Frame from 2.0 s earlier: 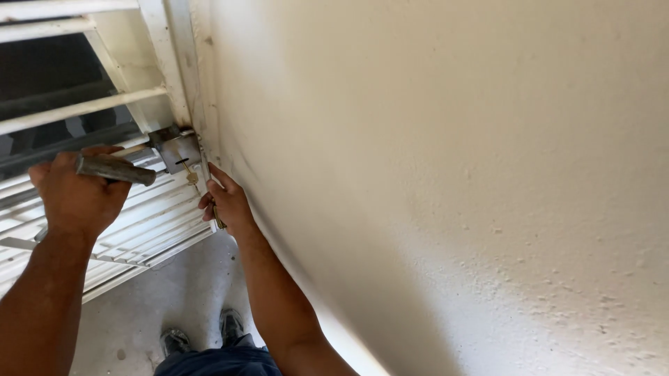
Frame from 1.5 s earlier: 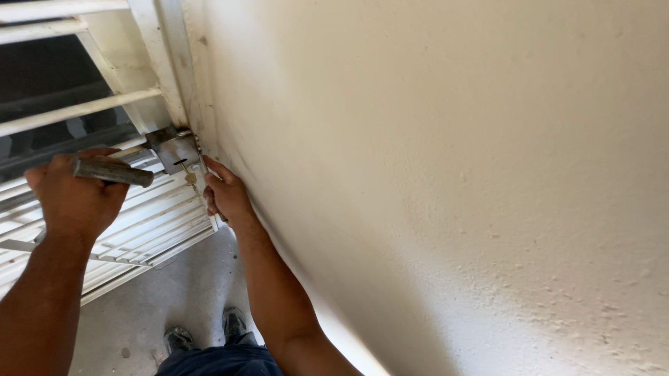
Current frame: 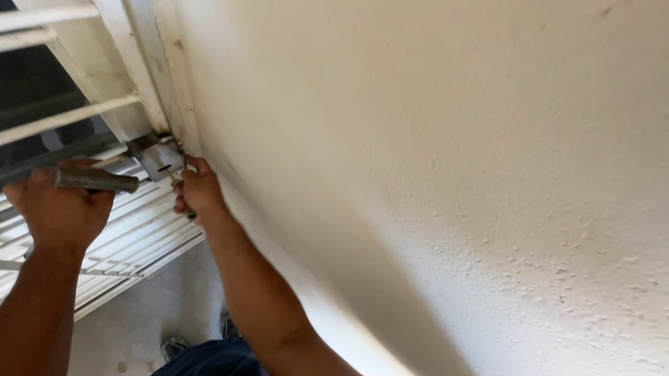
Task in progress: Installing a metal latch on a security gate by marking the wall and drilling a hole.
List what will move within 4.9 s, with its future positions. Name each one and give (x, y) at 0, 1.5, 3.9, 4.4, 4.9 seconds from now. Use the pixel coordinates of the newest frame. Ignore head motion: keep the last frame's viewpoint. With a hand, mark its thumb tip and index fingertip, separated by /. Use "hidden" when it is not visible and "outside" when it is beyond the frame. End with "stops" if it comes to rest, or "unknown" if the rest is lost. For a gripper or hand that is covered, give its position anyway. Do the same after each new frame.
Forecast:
metal hammer: (92, 183) (130, 242) outside (100, 355) (70, 345)
yellow-handled screwdriver: (186, 172) (222, 240) hidden (178, 342) (175, 185)
white barred security gate with lock: (115, 198) (87, 216) (65, 356) stops
left hand: (99, 186)/(99, 169) (143, 244)/(150, 235) outside (123, 351)/(134, 339) (97, 338)/(107, 325)
right hand: (188, 172)/(184, 157) (205, 239)/(201, 246) outside (163, 370)/(168, 365) (181, 196)/(181, 152)

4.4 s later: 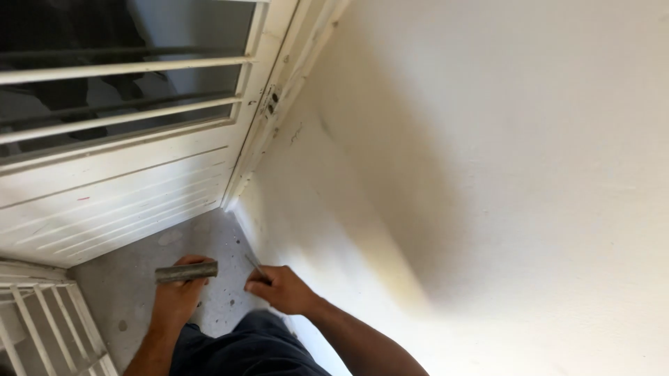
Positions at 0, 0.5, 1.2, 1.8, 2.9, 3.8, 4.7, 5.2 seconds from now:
metal hammer: (186, 274) (162, 261) (147, 257) (137, 268) (128, 274) (137, 282) (141, 281) (224, 358)
yellow-handled screwdriver: (258, 269) (259, 147) (268, 133) (260, 135) (257, 143) (241, 157) (205, 275) outside
left hand: (205, 274)/(213, 266) (183, 260)/(192, 251) (169, 262)/(177, 251) (163, 266)/(170, 259) (154, 274)/(163, 265) (158, 282)/(171, 273) (167, 268)/(172, 269) outside/(200, 370)
right hand: (247, 288)/(247, 288) (260, 158)/(272, 120) (280, 143)/(276, 111) (275, 142)/(274, 109) (272, 150)/(270, 117) (254, 162)/(259, 160) (195, 284)/(193, 281) outside

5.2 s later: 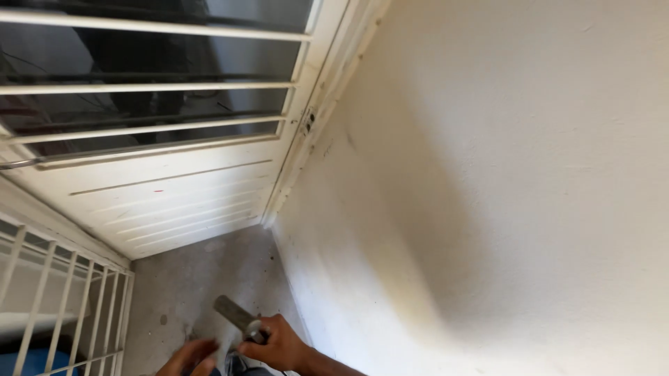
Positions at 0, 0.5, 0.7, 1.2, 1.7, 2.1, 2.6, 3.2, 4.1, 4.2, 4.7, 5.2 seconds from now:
metal hammer: (239, 320) (250, 361) outside outside outside outside outside outside outside outside hidden hidden
yellow-handled screwdriver: (229, 326) outside outside outside outside outside outside outside hidden hidden hidden hidden
large steel drill bit: hidden hidden hidden hidden hidden hidden hidden hidden hidden hidden outside (207, 310)
right hand: (238, 345)/(245, 343) outside outside outside unknown

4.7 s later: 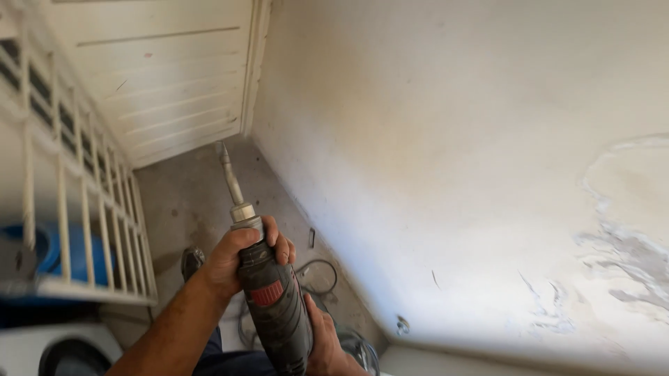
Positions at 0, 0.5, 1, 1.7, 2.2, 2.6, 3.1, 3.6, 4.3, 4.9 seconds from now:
black and red electric drill: (274, 301) (215, 117) (218, 66) (209, 46) (215, 46) (216, 48) (219, 48) (216, 43) (213, 39) (224, 55)
large steel drill bit: (230, 174) outside outside outside stops
left hand: (255, 234)/(268, 243) (219, 46)/(227, 61) (199, 49)/(210, 52) (209, 43)/(212, 48) (217, 42)/(220, 48) (218, 44)/(219, 50) (220, 49)/(219, 55) (217, 41)/(217, 48) (211, 34)/(214, 41) (199, 79)/(208, 84)
right hand: (286, 348)/(310, 291) (215, 84)/(219, 94) (215, 23)/(218, 35) outside/(225, 4) outside/(229, 0) outside/(228, 1) outside/(230, 6) outside outside (218, 12)/(230, 25)

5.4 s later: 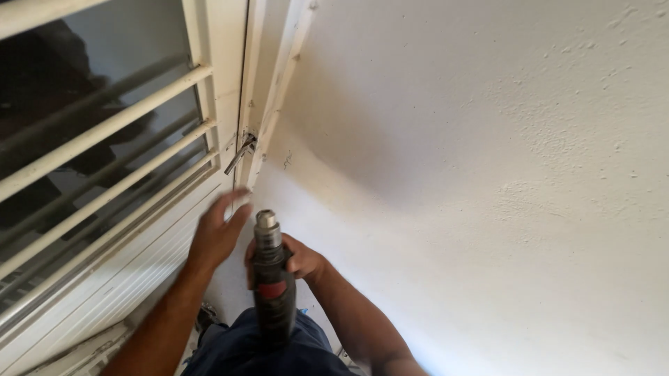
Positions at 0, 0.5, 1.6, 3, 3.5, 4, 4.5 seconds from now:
black and red electric drill: (272, 287) (313, 280) (305, 336) outside outside outside outside
large steel drill bit: (238, 157) (231, 169) (291, 251) (185, 322) outside outside outside
left hand: (243, 205)/(247, 193) (238, 180)/(238, 196) (306, 271)/(322, 282) outside outside outside outside
right hand: (293, 284)/(243, 259) (338, 265)/(293, 252) (330, 335)/(270, 290) (263, 349)/(259, 319) outside outside outside

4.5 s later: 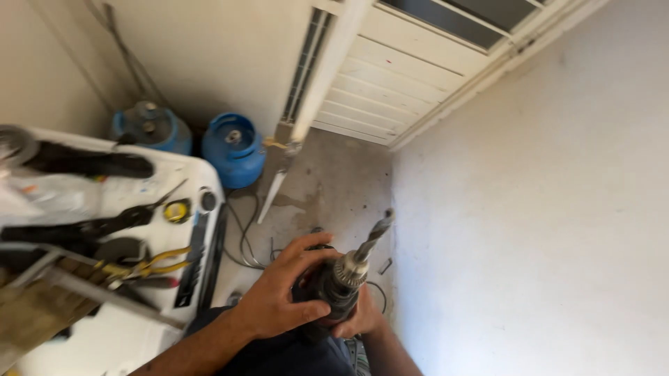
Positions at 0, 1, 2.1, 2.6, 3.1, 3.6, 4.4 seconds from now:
black and red electric drill: (329, 296) outside (270, 350) (274, 348) (275, 355) (284, 362) outside
large steel drill bit: (374, 234) (59, 322) (299, 231) (312, 233) (315, 237) (330, 248) (358, 281)
metal chuck key: hidden hidden hidden (304, 360) (317, 375) (340, 325) (356, 359)
left hand: (329, 303)/(341, 256) outside/(149, 361) (293, 307)/(302, 307) (300, 311)/(309, 311) (301, 316)/(311, 316) (313, 327)/(323, 336) (337, 358)/(334, 362)
right hand: (333, 329)/(320, 265) (161, 247)/(144, 240) (326, 321)/(338, 286) (304, 368)/(306, 366) outside (339, 338)/(361, 338) (360, 352)/(379, 366)

